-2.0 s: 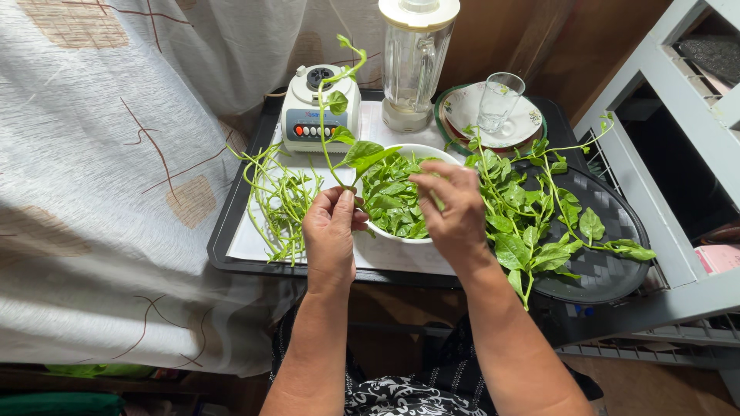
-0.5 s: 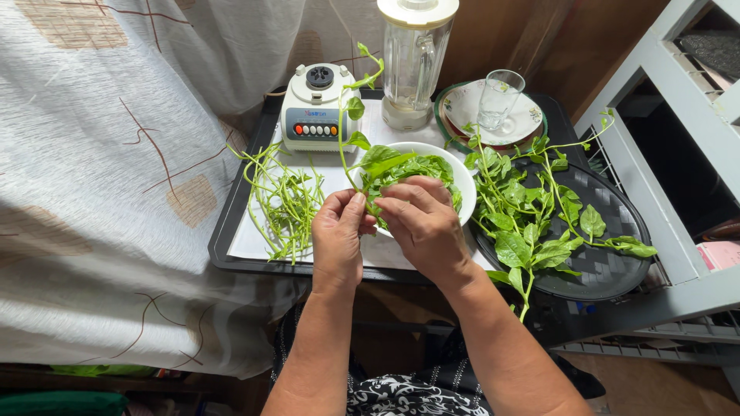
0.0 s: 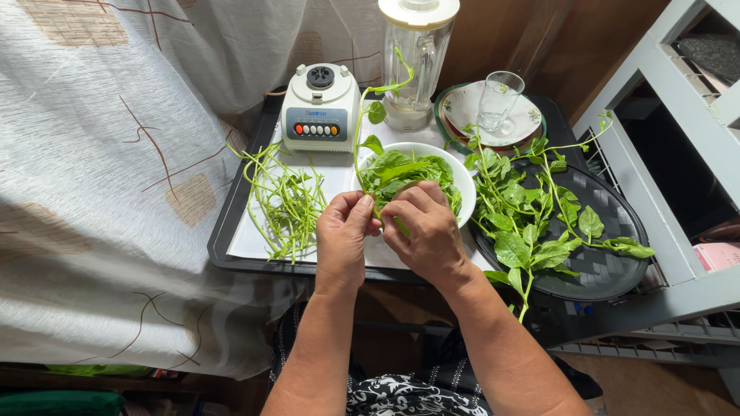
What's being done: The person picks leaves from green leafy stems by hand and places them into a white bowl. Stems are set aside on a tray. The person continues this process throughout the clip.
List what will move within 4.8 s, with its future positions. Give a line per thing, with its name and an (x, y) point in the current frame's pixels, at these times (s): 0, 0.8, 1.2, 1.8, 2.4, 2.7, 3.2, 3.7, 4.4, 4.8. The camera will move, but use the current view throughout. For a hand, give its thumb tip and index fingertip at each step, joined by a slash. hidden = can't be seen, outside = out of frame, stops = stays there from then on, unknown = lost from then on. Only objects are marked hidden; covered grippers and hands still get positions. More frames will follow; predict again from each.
leafy green vine stem: (356, 144) (360, 142) (378, 139) (358, 146) (348, 162) (364, 166) (345, 149) (349, 156) (372, 166) (355, 174)
left hand: (367, 198)/(371, 196) (371, 201)/(375, 199) (380, 206)/(381, 209) (370, 204)/(373, 207) (361, 203)/(371, 199) (371, 204)/(374, 203) (357, 202)/(363, 196) (360, 206)/(366, 199) (371, 213)/(377, 211) (366, 205)/(371, 199)
right hand: (385, 220)/(385, 214) (394, 204)/(387, 186) (387, 209)/(391, 202) (438, 158)/(437, 136) (380, 218)/(378, 205) (381, 221)/(381, 215) (431, 178)/(429, 160) (411, 192)/(399, 190) (377, 208)/(378, 199) (376, 229)/(377, 219)

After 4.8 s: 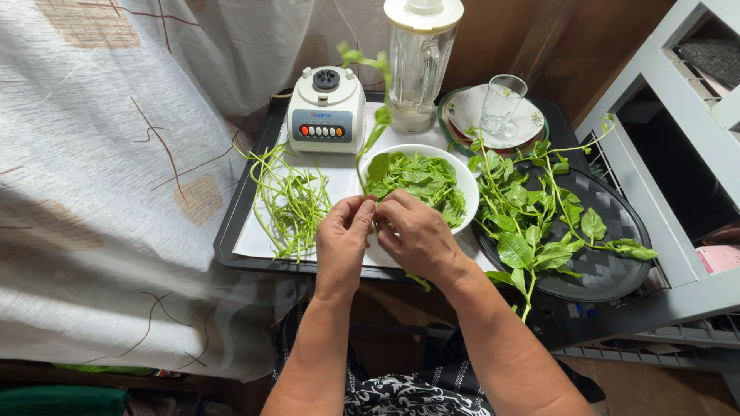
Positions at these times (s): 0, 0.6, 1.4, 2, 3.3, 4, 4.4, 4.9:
leafy green vine stem: (360, 173) (361, 184) (370, 207) (366, 198) (382, 209) (364, 212) (348, 210) (350, 211)
left hand: (370, 203)/(376, 198) (372, 206)/(376, 209) (366, 208)/(371, 206) (365, 207)/(368, 209) (381, 215)/(383, 217) (359, 217)/(361, 217) (342, 214)/(340, 214) (345, 216)/(342, 217)
right hand: (380, 227)/(381, 217) (429, 170)/(425, 152) (379, 228)/(374, 217) (405, 203)/(403, 197) (394, 210)/(395, 204) (435, 157)/(424, 152) (426, 187)/(426, 180) (441, 168)/(439, 167)

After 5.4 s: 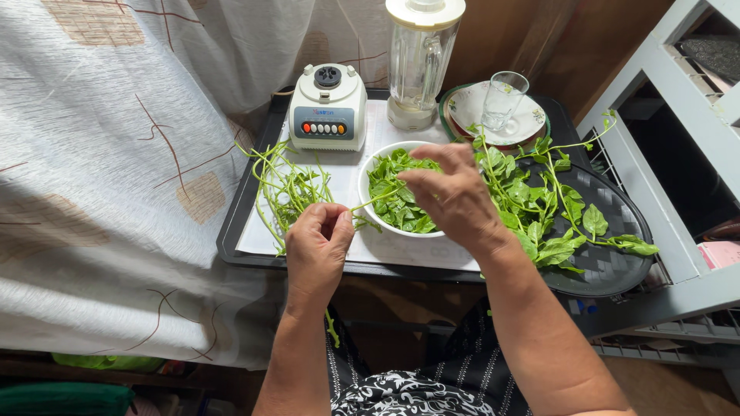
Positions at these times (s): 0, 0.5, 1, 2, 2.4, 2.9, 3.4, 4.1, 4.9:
leafy green vine stem: (353, 209) (351, 209) (353, 212) (346, 291) (345, 296) (383, 219) (376, 217) (390, 219) (321, 209)
left hand: (350, 214)/(347, 216) (349, 211)/(348, 214) (354, 212)/(353, 215) (368, 218)/(368, 222) (364, 215)/(366, 218) (379, 225)/(385, 223) (370, 224)/(368, 216) (388, 223)/(384, 221) (289, 185)/(283, 173)
right hand: (412, 191)/(402, 179) (404, 208)/(403, 198) (439, 165)/(438, 153) (396, 205)/(397, 201) (432, 171)/(428, 151) (421, 188)/(417, 182) (419, 209)/(417, 197) (437, 189)/(431, 192) (434, 160)/(429, 150)

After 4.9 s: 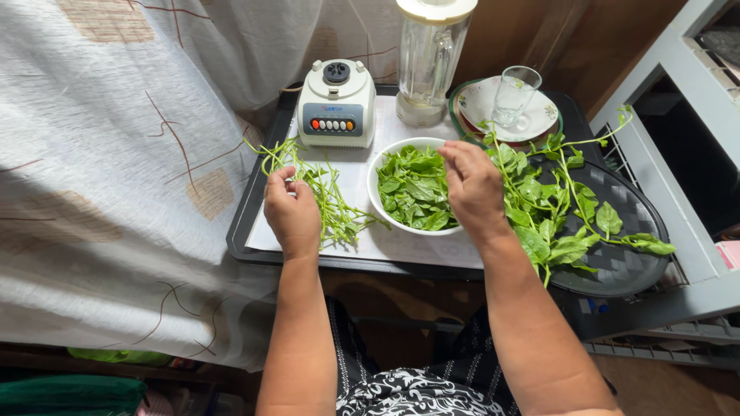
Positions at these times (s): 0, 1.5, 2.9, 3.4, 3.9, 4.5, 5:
leafy green vine stem: hidden (536, 200) (409, 140) (381, 140) (368, 141) (335, 155) (328, 160)
left hand: (298, 181)/(292, 170) (474, 209)/(474, 193) (414, 196)/(418, 193) (386, 205)/(391, 203) (369, 215)/(376, 210) (338, 226)/(345, 222) (331, 233)/(338, 227)
right hand: (444, 157)/(440, 147) (549, 209)/(548, 199) (468, 208)/(470, 198) (448, 199)/(449, 188) (456, 178)/(455, 160) (397, 184)/(397, 155) (401, 184)/(398, 158)

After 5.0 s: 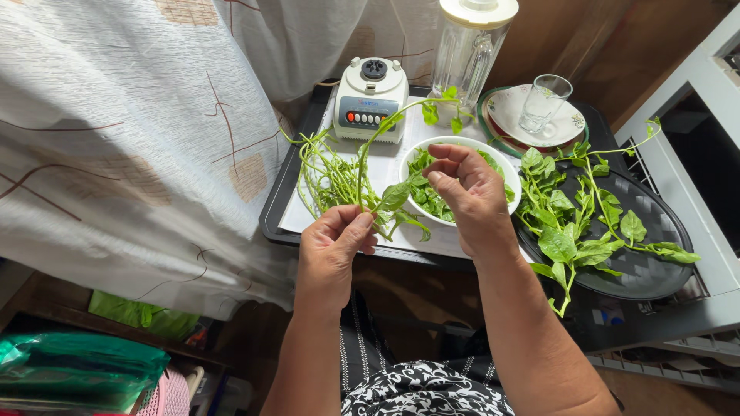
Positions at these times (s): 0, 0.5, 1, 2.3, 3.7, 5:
leafy green vine stem: (367, 148) (362, 147) (285, 130) (312, 138) (328, 133) (408, 142)
left hand: (365, 218)/(370, 213) (359, 214)/(363, 210) (297, 197)/(300, 195) (321, 203)/(323, 197) (334, 202)/(335, 194) (393, 205)/(399, 200)
right hand: (434, 176)/(432, 151) (437, 187)/(443, 160) (482, 196)/(491, 173) (439, 266)/(425, 203) (423, 315)/(390, 248) (424, 232)/(416, 214)

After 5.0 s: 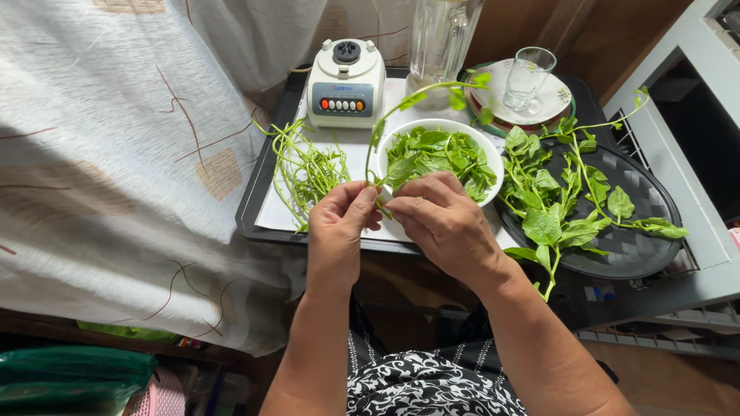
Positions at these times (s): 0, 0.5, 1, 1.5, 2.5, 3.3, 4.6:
leafy green vine stem: (379, 125) (402, 97) (401, 89) (429, 134) (440, 118) (404, 118) (426, 174)
left hand: (369, 193)/(376, 187) (385, 183)/(392, 180) (380, 183)/(387, 179) (393, 190)/(399, 188) (389, 198)/(400, 196) (385, 187)/(389, 184) (401, 199)/(405, 198)
right hand: (401, 219)/(390, 201) (434, 186)/(436, 176) (436, 165)/(430, 149) (402, 186)/(406, 180) (403, 185)/(405, 180) (448, 160)/(446, 156) (411, 224)/(406, 212)

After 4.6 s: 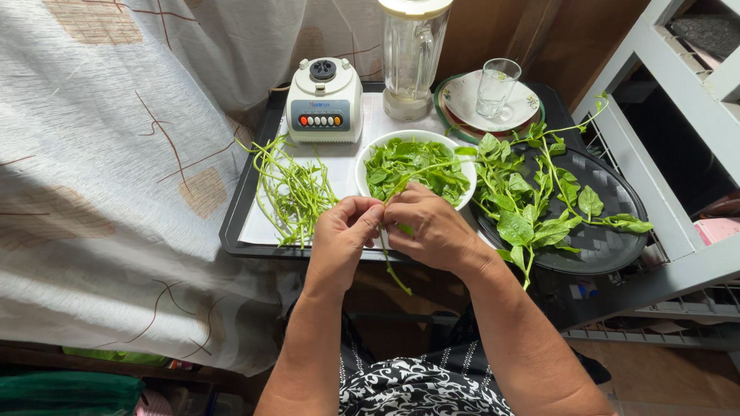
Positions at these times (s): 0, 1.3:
leafy green vine stem: (402, 185) (409, 167)
right hand: (390, 234)/(385, 222) (397, 196)/(394, 185)

